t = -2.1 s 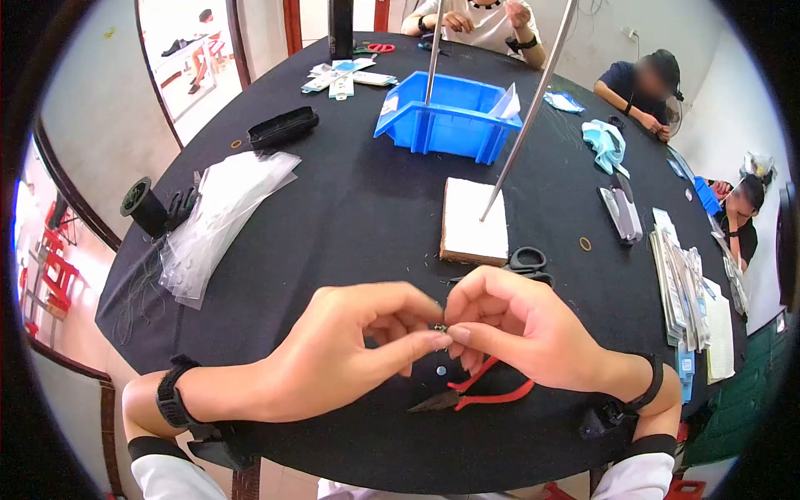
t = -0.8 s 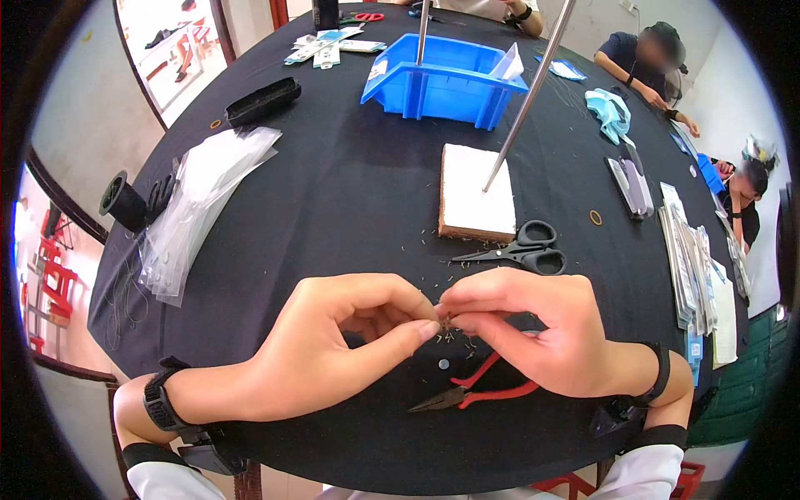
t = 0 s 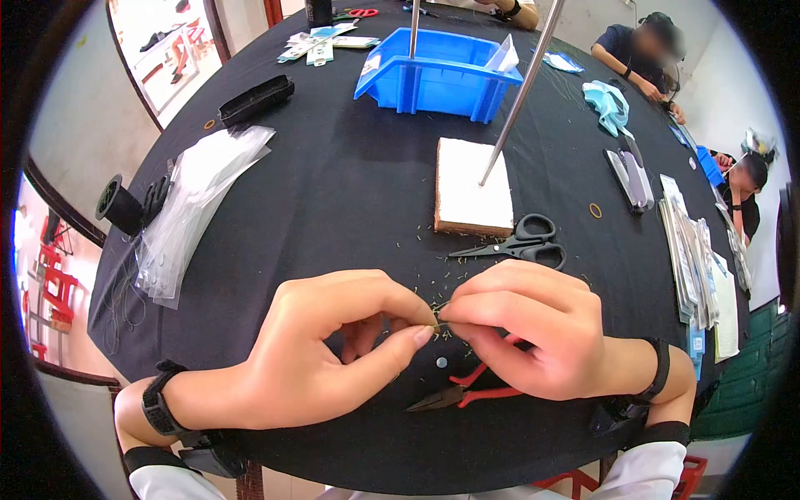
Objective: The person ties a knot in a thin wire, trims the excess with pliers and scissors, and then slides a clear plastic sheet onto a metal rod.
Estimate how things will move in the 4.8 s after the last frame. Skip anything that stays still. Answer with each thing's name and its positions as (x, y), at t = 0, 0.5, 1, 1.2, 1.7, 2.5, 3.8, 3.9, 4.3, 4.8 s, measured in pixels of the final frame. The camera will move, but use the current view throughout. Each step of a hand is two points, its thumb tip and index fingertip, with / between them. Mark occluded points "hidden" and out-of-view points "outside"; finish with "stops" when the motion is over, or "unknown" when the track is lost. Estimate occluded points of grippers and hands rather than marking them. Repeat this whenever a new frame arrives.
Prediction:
thin dark green wire: (440, 321) (445, 309) (458, 302) (452, 312) (449, 331) (447, 333) (445, 323) (445, 323) (457, 318) (444, 318)
left hand: (415, 339)/(418, 325) (417, 342)/(416, 348) (423, 348)/(425, 370) (418, 328)/(431, 302) (423, 337)/(431, 329) (418, 344)/(429, 330) (417, 337)/(416, 337) (417, 335)/(402, 354) (414, 321)/(423, 415) (358, 259)/(432, 317)
right hand: (463, 324)/(459, 311) (469, 321)/(473, 314) (485, 307)/(497, 307) (474, 323)/(483, 320) (469, 337)/(478, 335) (461, 339)/(474, 335) (475, 337)/(470, 314) (476, 340)/(469, 313) (501, 332)/(494, 303) (481, 348)/(473, 330)

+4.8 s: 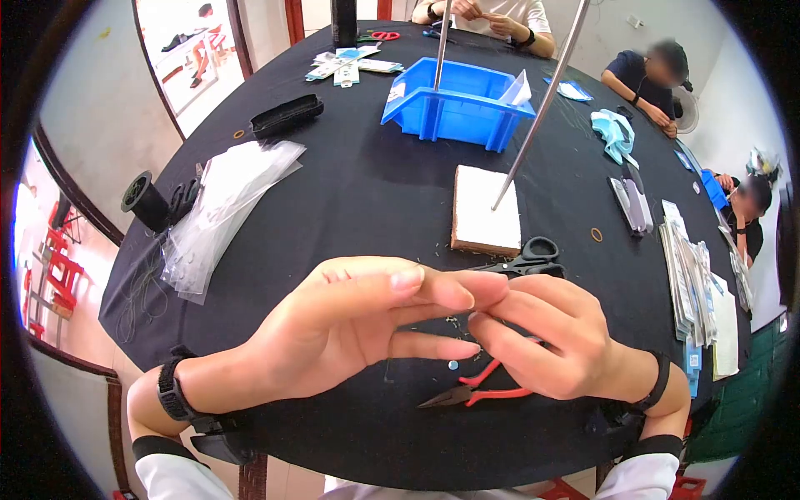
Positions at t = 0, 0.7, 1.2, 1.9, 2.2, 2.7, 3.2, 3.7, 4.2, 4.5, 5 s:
thin dark green wire: (462, 315) (524, 219) (532, 261) (453, 289) (448, 294) (440, 299) (436, 302) (442, 313) (443, 314) (480, 320) (475, 329)
left hand: (403, 261)/(456, 309) (419, 276)/(455, 312) (357, 211)/(352, 314) (386, 259)/(306, 349) (390, 253)/(322, 364) (405, 268)/(353, 379) (415, 299)/(360, 402) (422, 321)/(391, 409) (433, 319)/(386, 402) (442, 303)/(471, 317) (451, 368)/(432, 398)
right hand: (490, 348)/(485, 329) (605, 198)/(606, 195) (618, 207)/(620, 204) (590, 222)/(590, 223) (560, 267)/(561, 270) (479, 371)/(479, 380) (479, 400)/(441, 402) (473, 398)/(437, 404) (475, 399)/(441, 402) (504, 344)/(494, 339) (509, 327)/(505, 312)

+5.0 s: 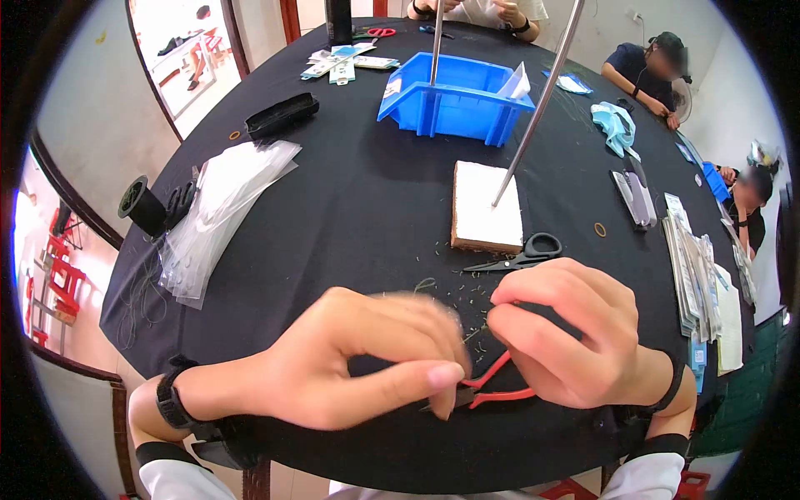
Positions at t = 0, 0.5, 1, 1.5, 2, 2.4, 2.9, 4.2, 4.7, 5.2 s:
thin dark green wire: (475, 332) (469, 338) (455, 344) (455, 343) (441, 309) (415, 273) (407, 265) (418, 280) (429, 287) (430, 287)
red-handled needle-nose pliers: (479, 392) (479, 392) (479, 392) (479, 392) (479, 392) (483, 384) (519, 290) (492, 298) (500, 303) (501, 301)
left hand: (450, 376)/(432, 404) (431, 276)/(467, 323) (443, 361)/(433, 385) (444, 354)/(456, 389) (433, 311)/(442, 357) (404, 272)/(423, 323) (395, 265)/(416, 314) (411, 282)/(435, 324) (419, 290)/(437, 332) (422, 299)/(434, 339)
right hand: (512, 329)/(507, 314) (489, 368)/(485, 356) (488, 362)/(474, 351) (486, 354)/(475, 336) (479, 360)/(496, 322) (497, 400)/(495, 371) (512, 300)/(515, 330) (502, 329)/(498, 309) (483, 343)/(513, 323) (486, 333)/(512, 318)

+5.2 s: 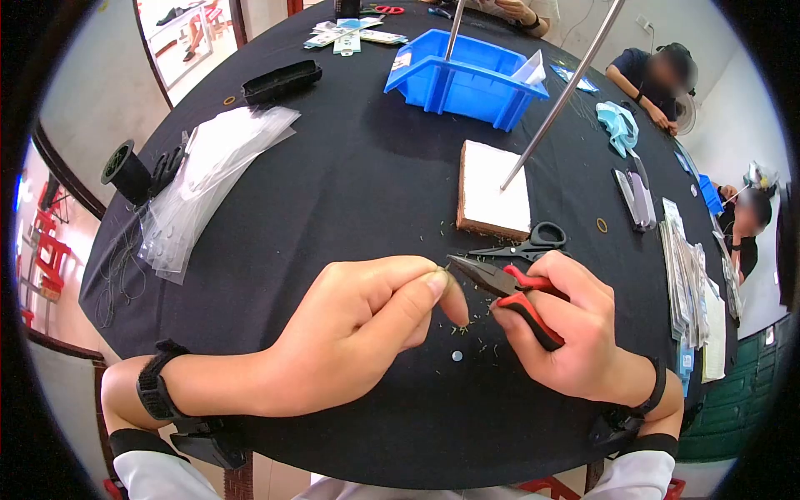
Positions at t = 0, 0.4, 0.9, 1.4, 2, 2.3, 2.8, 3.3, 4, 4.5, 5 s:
thin dark green wire: (444, 269) (442, 273) (438, 271) (433, 259) (446, 280) (446, 287) (450, 293) stops
red-handled needle-nose pliers: (512, 289) (511, 290) (511, 285) (515, 286) (493, 314) stops
left hand: (436, 282)/(444, 326) (437, 278)/(444, 328) (430, 265)/(440, 314) (425, 266)/(429, 304) (429, 286)/(430, 319) (433, 293)/(431, 322) (435, 299)/(435, 324) (435, 304)/(435, 327) (433, 303)/(434, 326) (435, 298)/(437, 320) (433, 301)/(440, 322)
right hand: (494, 321)/(522, 307) (493, 322)/(520, 310) (499, 314)/(519, 294) (511, 343)/(486, 319) (493, 367)/(482, 349) (494, 362)/(492, 341) (497, 357)/(496, 352) (489, 354)/(494, 346) (486, 355)/(495, 342) (490, 352)/(491, 348) (490, 361)/(489, 343)

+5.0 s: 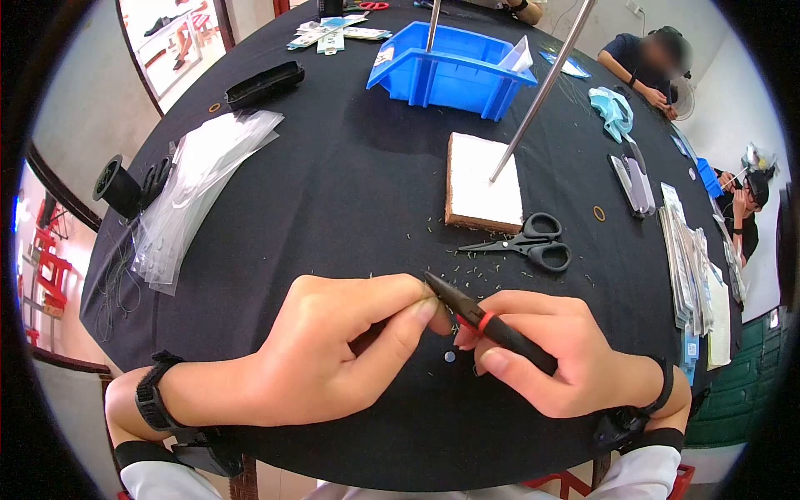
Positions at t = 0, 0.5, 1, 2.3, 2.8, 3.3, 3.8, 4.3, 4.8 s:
thin dark green wire: (435, 296) (434, 290) (417, 271) (437, 289) (428, 290) (423, 272) (455, 330) (466, 338) (455, 316)
red-handled needle-nose pliers: (482, 321) (487, 311) (494, 292) (506, 304) (492, 303) (498, 299) (468, 312) stops
left hand: (416, 304)/(426, 324) (416, 299)/(421, 322) (406, 269)/(432, 314) (425, 293)/(433, 341) (416, 303)/(417, 333) (410, 277)/(416, 304) (440, 337)/(434, 349) (443, 344)/(440, 337) (433, 325)/(431, 323)
right hand: (480, 364)/(480, 345) (486, 355)/(479, 341) (483, 340)/(492, 302) (489, 333)/(514, 319) (482, 336)/(496, 320) (485, 332)/(505, 314) (471, 345)/(487, 316) (476, 351)/(476, 335) (570, 255)/(562, 227)

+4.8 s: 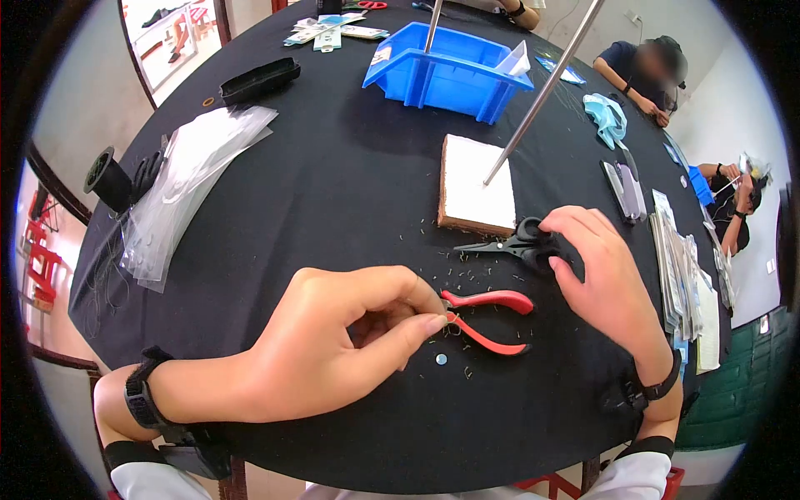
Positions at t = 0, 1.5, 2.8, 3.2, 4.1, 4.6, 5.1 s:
thin dark green wire: (449, 319) (434, 281) (426, 275) (427, 275) (461, 329) (462, 337) (459, 335)
black scissors: (514, 245) (493, 311) (494, 316) (493, 313) (481, 252) stops
left hand: (427, 327)/(424, 325) (418, 288)/(419, 292) (420, 280)/(419, 287) (421, 279)/(419, 287) (432, 338)/(438, 327) (436, 347)/(445, 334) (433, 346)/(445, 335)
right hand: (563, 259)/(556, 231) (522, 364)/(500, 318) (509, 359)/(508, 334) (503, 353)/(503, 325) (477, 338)/(478, 335) stops

